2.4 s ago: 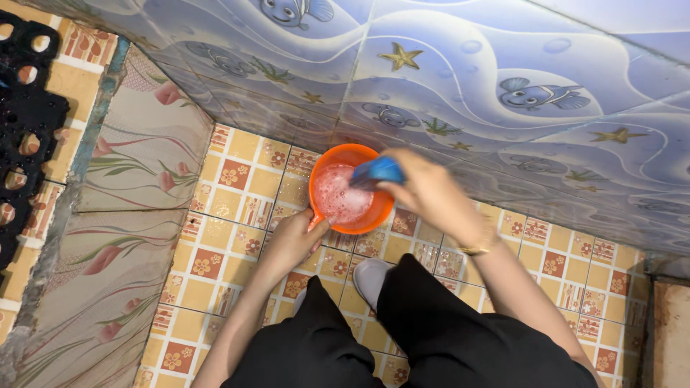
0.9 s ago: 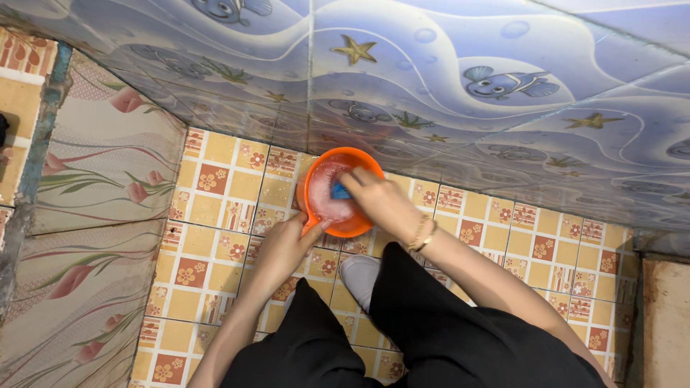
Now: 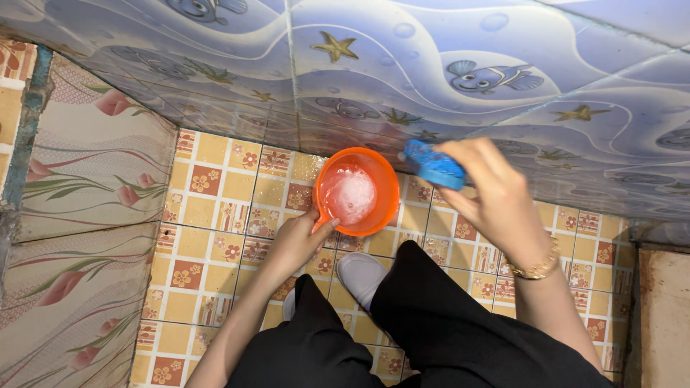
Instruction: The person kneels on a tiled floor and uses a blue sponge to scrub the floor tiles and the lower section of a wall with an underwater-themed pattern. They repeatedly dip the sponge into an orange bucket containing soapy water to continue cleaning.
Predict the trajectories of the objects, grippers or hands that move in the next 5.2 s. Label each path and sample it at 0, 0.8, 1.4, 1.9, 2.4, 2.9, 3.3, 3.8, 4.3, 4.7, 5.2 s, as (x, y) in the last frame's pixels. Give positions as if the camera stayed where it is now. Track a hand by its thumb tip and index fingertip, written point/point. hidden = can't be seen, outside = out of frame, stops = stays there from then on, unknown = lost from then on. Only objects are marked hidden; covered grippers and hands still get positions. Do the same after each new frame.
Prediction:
blue scrub brush: (434, 165) (394, 162) (333, 191) (271, 233) (264, 233) (244, 241) (229, 178) (286, 91) (278, 92) (256, 83) (201, 68)
orange plastic dipper bucket with handle: (357, 192) (357, 194) (331, 193) (280, 213) (268, 226) (258, 234) (248, 235) stops
left hand: (336, 223)/(327, 224) (334, 225)/(325, 225) (307, 220)/(303, 244) (255, 244)/(261, 261) (232, 252)/(233, 263) (216, 251)/(214, 260) (216, 234)/(195, 214) (232, 194)/(215, 165) (216, 191)/(212, 171) (202, 204)/(193, 184) (157, 183)/(150, 159)
right hand: (437, 187)/(442, 150) (400, 180)/(405, 148) (335, 206)/(330, 175) (277, 225)/(253, 220) (275, 242)/(273, 216) (252, 254)/(244, 235) (244, 200)/(217, 166) (308, 106)/(265, 95) (297, 112)/(256, 99) (287, 107)/(235, 88) (239, 93)/(175, 73)

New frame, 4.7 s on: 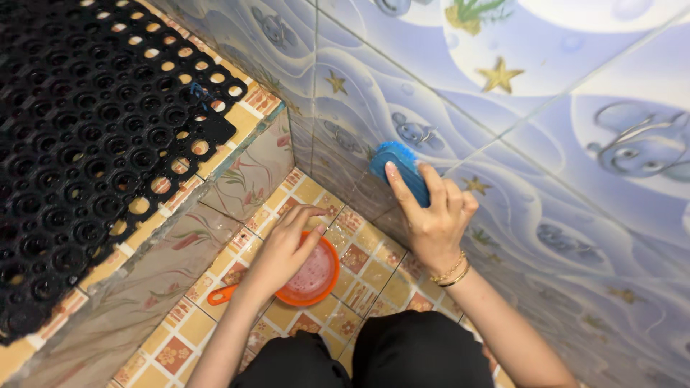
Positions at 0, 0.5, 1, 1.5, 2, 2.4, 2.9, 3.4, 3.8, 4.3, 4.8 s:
blue scrub brush: (401, 172) (381, 153) (316, 100) (270, 78) (246, 68) (242, 43) (245, 39) (227, 31) outside outside outside
left hand: (321, 228)/(319, 212) (321, 204)/(319, 187) (247, 140)/(244, 122) (221, 132)/(201, 93) (222, 131)/(196, 88) (221, 131)/(198, 90) (222, 131)/(199, 91) (217, 125)/(196, 87) (182, 112)/(146, 82) stops
right hand: (409, 194)/(391, 171) (390, 174)/(370, 152) (335, 120)/(303, 93) (289, 97)/(254, 67) (264, 89)/(229, 54) (261, 64)/(226, 29) (263, 60)/(227, 23) (247, 56)/(209, 16) (239, 28)/outside (233, 22)/outside (225, 14)/outside

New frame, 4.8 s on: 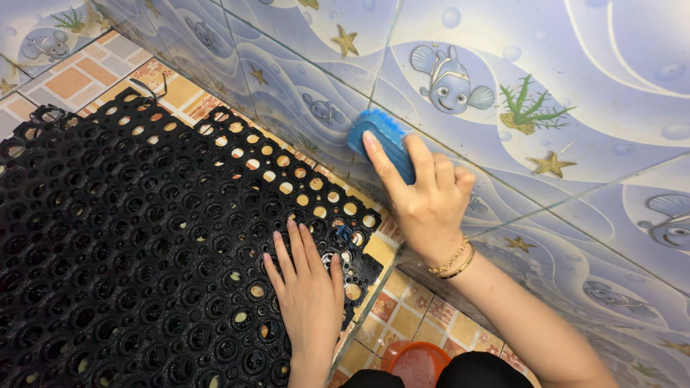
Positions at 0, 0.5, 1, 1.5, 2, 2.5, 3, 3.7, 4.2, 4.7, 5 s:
blue scrub brush: (383, 143) (373, 142) (385, 163) (402, 171) (410, 185) (430, 201) (413, 221) (374, 186) (378, 188) (419, 216) (422, 217)
left hand: (333, 257)/(300, 229) (334, 257)/(299, 229) (333, 257)/(298, 228) (333, 257)/(298, 228) (332, 256)/(299, 228) (332, 256)/(302, 229) (338, 258)/(307, 229) (342, 256)/(311, 228) (343, 256)/(310, 228) (342, 256)/(309, 226) (358, 266)/(333, 230)
right hand: (397, 180)/(372, 147) (391, 176)/(364, 144) (401, 193)/(374, 163) (416, 202)/(391, 172) (422, 209)/(401, 184) (443, 223)/(419, 199) (429, 243)/(401, 214) (391, 208)/(362, 179) (398, 212)/(368, 184) (438, 234)/(406, 208) (438, 235)/(409, 212)

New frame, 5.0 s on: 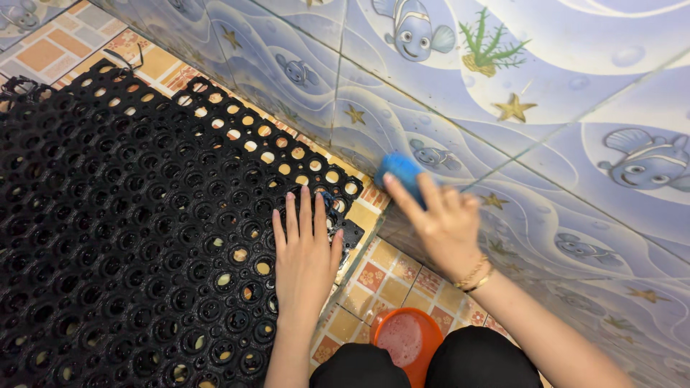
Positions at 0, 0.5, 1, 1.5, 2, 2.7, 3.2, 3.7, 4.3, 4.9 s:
blue scrub brush: (402, 180) (452, 178) (505, 190) (516, 198) (555, 209) (516, 235) (520, 242) (558, 251) (546, 257) (515, 244)
left hand: (341, 231)/(316, 195) (338, 231)/(314, 193) (343, 236)/(326, 197) (382, 253)/(380, 215) (404, 251)/(401, 217) (427, 261)/(426, 227) (441, 291)/(440, 256) (459, 313)/(458, 266) (466, 320)/(462, 276) (454, 297)/(447, 256)
right hand: (419, 198)/(389, 174) (460, 201)/(435, 177) (498, 214)/(493, 191) (516, 223)/(504, 199) (552, 228)/(538, 209) (519, 243)/(501, 229) (529, 252)/(509, 237) (562, 263)/(552, 247) (538, 268)/(542, 256) (519, 255)/(505, 239)

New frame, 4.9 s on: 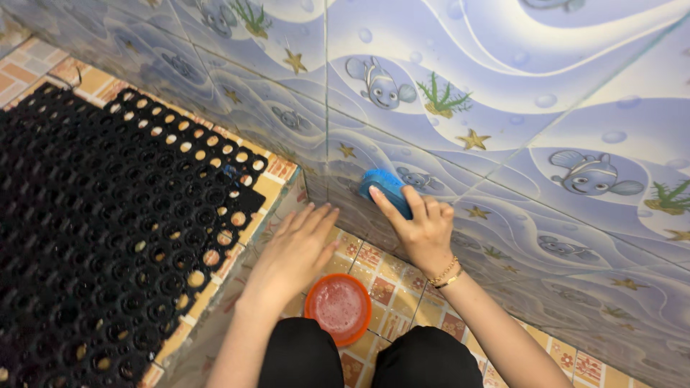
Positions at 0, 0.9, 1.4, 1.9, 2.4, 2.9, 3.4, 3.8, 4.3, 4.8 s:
blue scrub brush: (387, 192) (359, 163) (352, 150) (359, 151) (364, 147) (367, 141) (433, 182) (361, 151) (461, 193) (350, 183)
left hand: (336, 242)/(332, 210) (317, 228)/(316, 202) (319, 228)/(317, 201) (321, 227)/(321, 203) (320, 228)/(320, 207) (318, 230)/(319, 211) (316, 231)/(318, 211) (319, 236)/(321, 215) (330, 237)/(333, 216) (320, 240)/(323, 218)
right hand: (397, 204)/(372, 187) (369, 179)/(345, 161) (361, 165)/(338, 148) (367, 171)/(345, 151) (372, 167)/(349, 150) (368, 161)/(350, 141) (425, 195)/(420, 175) (376, 164)/(351, 149) (451, 204)/(447, 192) (364, 191)/(332, 180)

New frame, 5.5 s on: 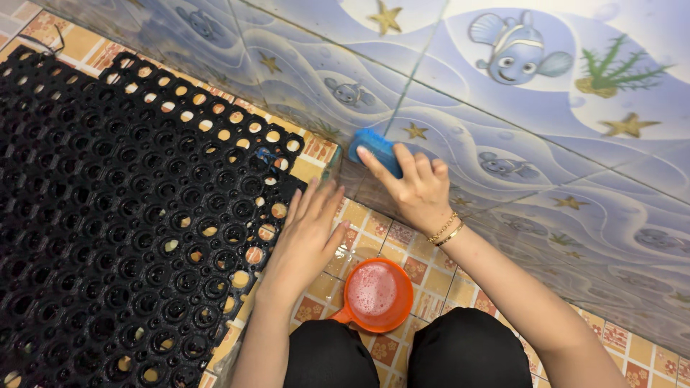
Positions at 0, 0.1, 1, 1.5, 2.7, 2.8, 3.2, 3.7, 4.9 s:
blue scrub brush: (376, 152) (372, 154) (375, 152) (404, 172) (514, 195) (509, 199) (507, 216) (500, 224) (632, 229)
left hand: (347, 222)/(339, 187) (338, 216)/(328, 181) (329, 214)/(316, 178) (346, 222)/(338, 187) (402, 234)/(400, 202) (410, 235)/(404, 202) (424, 239)/(419, 207) (439, 243)/(435, 211) (433, 242)/(432, 209)
right hand: (392, 173)/(365, 154) (387, 175)/(359, 156) (394, 169)/(362, 152) (422, 184)/(390, 172) (507, 212)/(503, 202) (509, 212)/(500, 204) (513, 224)/(498, 217) (505, 232)/(491, 224) (578, 212)/(673, 232)

